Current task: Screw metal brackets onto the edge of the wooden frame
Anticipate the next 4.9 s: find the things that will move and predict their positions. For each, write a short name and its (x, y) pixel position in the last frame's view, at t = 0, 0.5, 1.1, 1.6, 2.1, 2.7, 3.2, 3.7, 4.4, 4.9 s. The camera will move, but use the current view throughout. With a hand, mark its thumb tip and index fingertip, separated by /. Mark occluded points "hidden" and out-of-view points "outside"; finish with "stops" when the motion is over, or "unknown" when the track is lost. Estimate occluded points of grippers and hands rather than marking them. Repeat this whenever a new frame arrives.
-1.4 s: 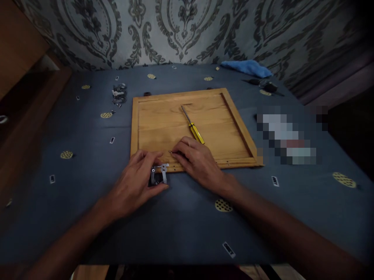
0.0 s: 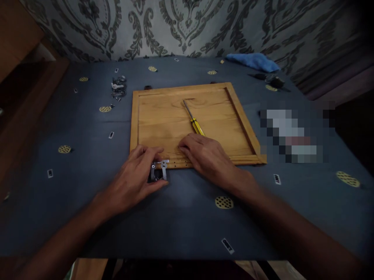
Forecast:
small screw: hidden (177, 149) (166, 161) hidden hidden hidden (165, 156) (164, 161) stops
right hand: (183, 147)/(180, 151) (180, 150)/(176, 148) (165, 161)/(161, 149) (161, 162)/(156, 149) (158, 162)/(155, 151) (157, 160)/(159, 154) (165, 155)/(165, 156) (166, 160)/(159, 161) (168, 158)/(165, 160) (168, 159)/(162, 160)

